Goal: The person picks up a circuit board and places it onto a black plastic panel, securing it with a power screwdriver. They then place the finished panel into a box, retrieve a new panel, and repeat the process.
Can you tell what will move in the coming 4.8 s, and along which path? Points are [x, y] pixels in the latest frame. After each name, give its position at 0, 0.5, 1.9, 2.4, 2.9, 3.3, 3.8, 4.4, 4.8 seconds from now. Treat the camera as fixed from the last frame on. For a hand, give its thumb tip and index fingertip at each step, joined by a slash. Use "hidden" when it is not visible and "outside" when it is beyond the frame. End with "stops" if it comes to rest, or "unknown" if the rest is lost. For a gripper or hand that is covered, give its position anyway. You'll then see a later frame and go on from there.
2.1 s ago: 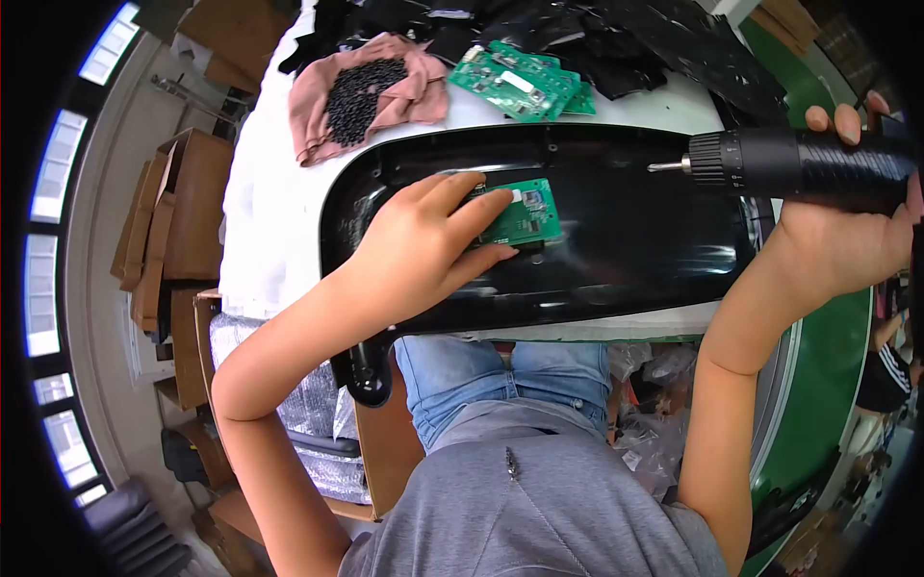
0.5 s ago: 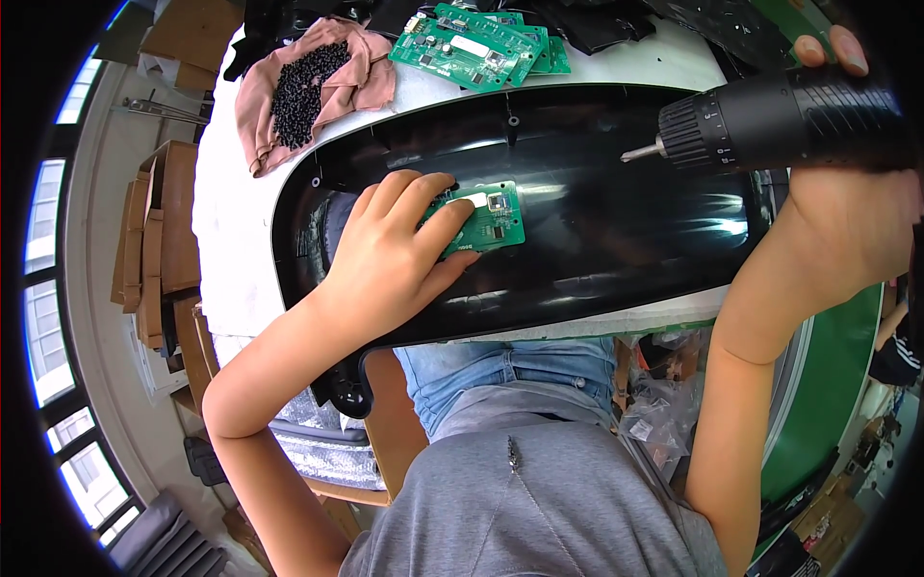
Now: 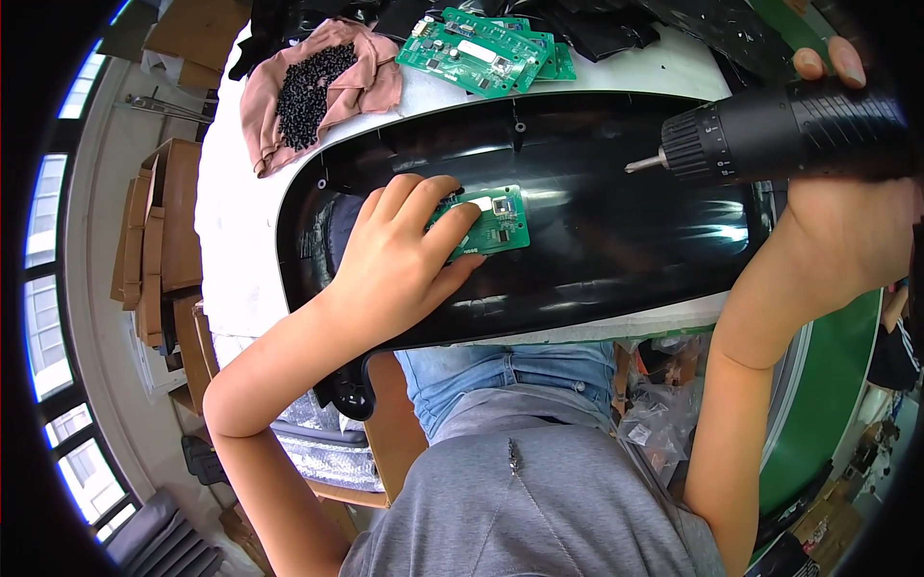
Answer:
black power screwdriver: hidden [805, 143] [747, 155] [746, 154] [745, 152] [745, 151] [747, 140] [726, 149] [726, 140]
green circuit board: [484, 222] [499, 222] [500, 217] [500, 217] [500, 217] [500, 217] [500, 217] [554, 203] [565, 202]
black plastic panel: [531, 228] [531, 228] [531, 228] [531, 228] [531, 228] [504, 228] [545, 240] stops
left hand: [466, 258]/[473, 212] [478, 244]/[476, 188] [525, 226]/[512, 197] [564, 203]/[551, 175] [509, 224]/[511, 114] [304, 265]/[300, 209] [463, 194]/[482, 132] [542, 230]/[548, 170] [546, 228]/[553, 171]

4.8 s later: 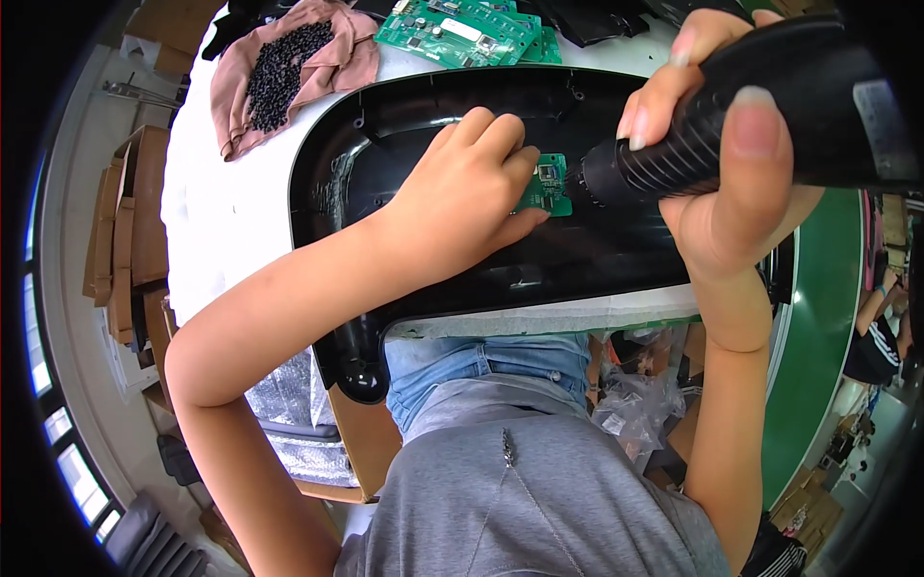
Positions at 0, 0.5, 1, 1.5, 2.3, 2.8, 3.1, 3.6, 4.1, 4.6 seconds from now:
black power screwdriver: [736, 127] [748, 159] [732, 149] [773, 160] [796, 135] [809, 152] [795, 139] [776, 141] [794, 127] [791, 120]
green circuit board: [546, 188] [555, 182] [563, 179] [525, 190] stops
left hand: [526, 213]/[536, 155] [536, 209]/[536, 154] [540, 208]/[539, 154] [504, 122]/[492, 67] [281, 47]/[271, 53] [567, 160]/[513, 148] [580, 169]/[533, 138] [589, 172]/[537, 169] [578, 147]/[528, 153] [575, 134]/[535, 139]
right hand: [752, 125]/outside [665, 139]/[711, 8] [649, 142]/outside unknown

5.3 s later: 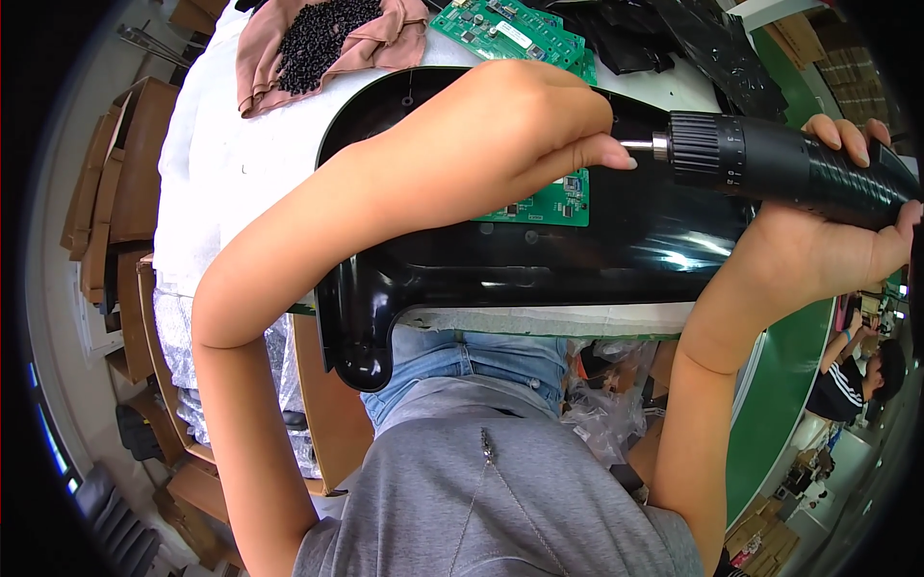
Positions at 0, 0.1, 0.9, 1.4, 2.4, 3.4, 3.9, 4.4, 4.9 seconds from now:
black power screwdriver: [791, 164] [794, 166] [738, 130] [733, 135] [744, 168] [732, 172] [747, 158] [736, 136] [740, 140]
left hand: [625, 166]/[587, 139] [619, 172]/[582, 144] [473, 222]/[496, 151] [484, 218]/[491, 155] [537, 221]/[528, 189] [533, 215]/[524, 192] [510, 208]/[538, 141] [489, 216]/[499, 156] [485, 216]/[506, 152]
right hand: [906, 227]/[873, 144] [905, 217]/[868, 135] [791, 102]/[766, 57] [778, 101]/[764, 48] [882, 179]/[819, 95] [866, 171]/[807, 77] [849, 135]/[802, 73] [795, 99]/[775, 69] [782, 104]/[765, 67]

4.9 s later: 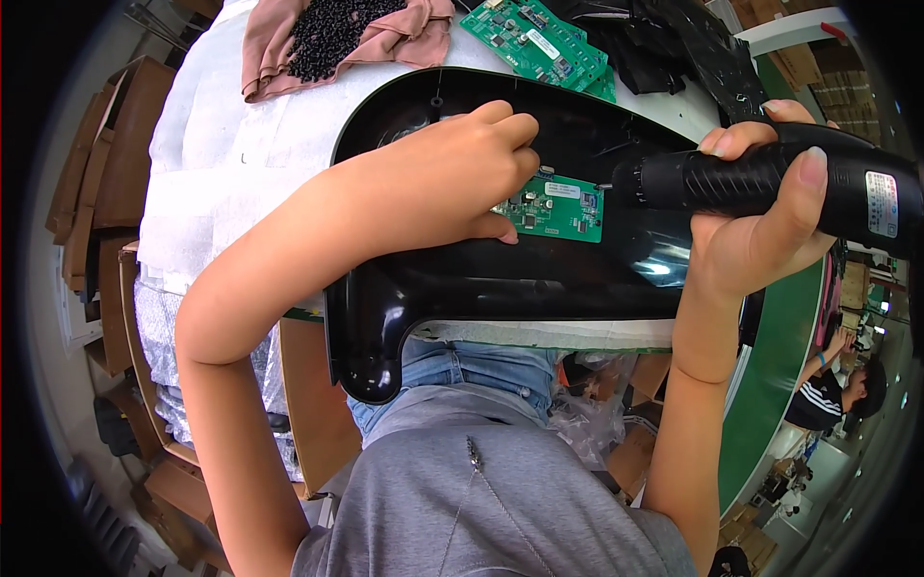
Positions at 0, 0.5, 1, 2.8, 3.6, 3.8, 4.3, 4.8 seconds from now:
black power screwdriver: [762, 180] [748, 159] [798, 204] [817, 218] [783, 224] [767, 221] [700, 231] [632, 238]
left hand: [498, 227]/[524, 164] [495, 232]/[526, 165] [450, 6]/outside [497, 18]/[467, 11] [572, 214]/[563, 196] [569, 213]/[560, 194] [466, 69]/[461, 50] [462, 81]/[454, 76]
right hand: [806, 156]/[790, 115] [749, 112]/[766, 84] [899, 238]/[875, 162] unknown

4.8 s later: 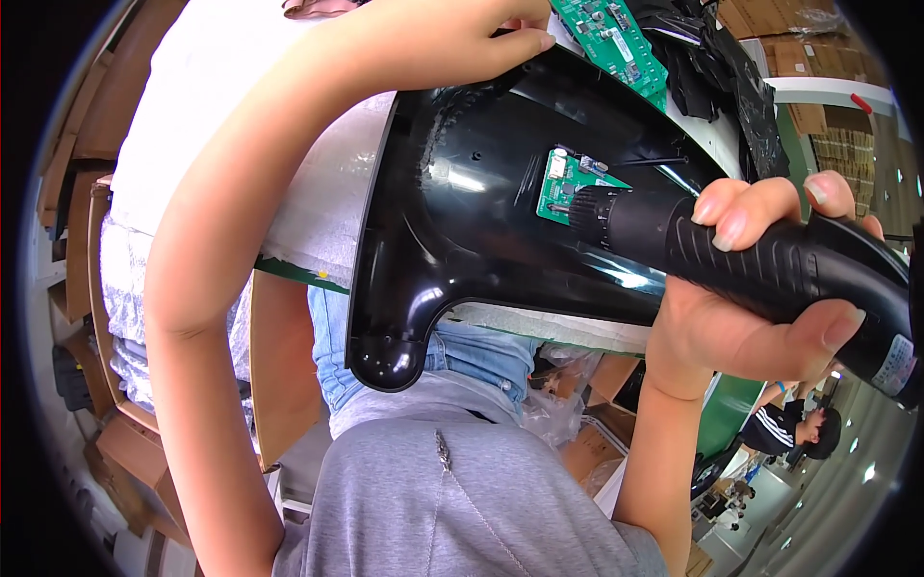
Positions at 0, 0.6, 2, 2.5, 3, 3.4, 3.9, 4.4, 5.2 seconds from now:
black power screwdriver: [736, 260] [716, 247] [873, 302] [845, 268] [857, 291] [805, 229] [800, 203] [784, 187] [807, 138]
left hand: [563, 55]/[551, 46] [543, 53]/[527, 39] [554, 164]/[540, 146] [558, 167]/[531, 170] [587, 222]/[563, 197] [599, 212]/[584, 179] [584, 89]/[590, 52] [545, 50]/[542, 34] [541, 58]/[527, 45]
right hand: [848, 382]/[873, 221] [835, 339]/[852, 182] [887, 325]/[889, 262] [871, 265]/[866, 221] [892, 322]/[886, 247] [900, 265]/[871, 194] [885, 225]/[851, 151] [823, 143]/[809, 97] [773, 115]/[812, 77]

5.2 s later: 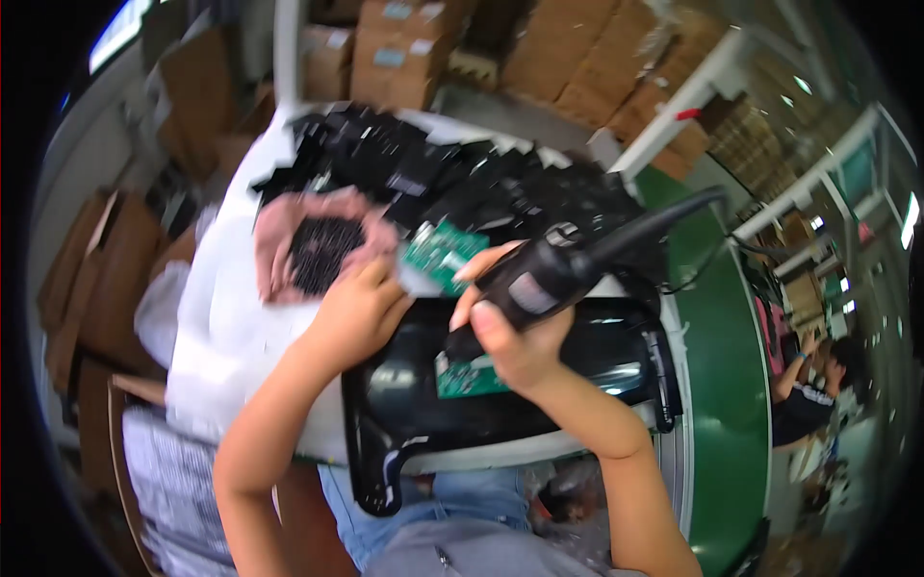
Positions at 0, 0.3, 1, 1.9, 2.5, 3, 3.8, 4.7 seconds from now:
black power screwdriver: [520, 296] [776, 334] [809, 348] [734, 363] [651, 306] [629, 291] [640, 315] [612, 309]
left hand: [410, 304]/[401, 298] [516, 238]/[513, 222] [773, 9]/[762, 13] [655, 369]/[611, 390] [540, 352]/[538, 336] [498, 341]/[512, 324] [349, 233]/[344, 219] [376, 264]/[364, 263]
right hand: [482, 310]/[519, 246] [790, 343]/[792, 295] [822, 351]/[821, 330] [814, 352]/[789, 310] [736, 276]/[704, 251] [703, 248]/[677, 236] [712, 286]/[684, 256] [695, 278]/[668, 248]

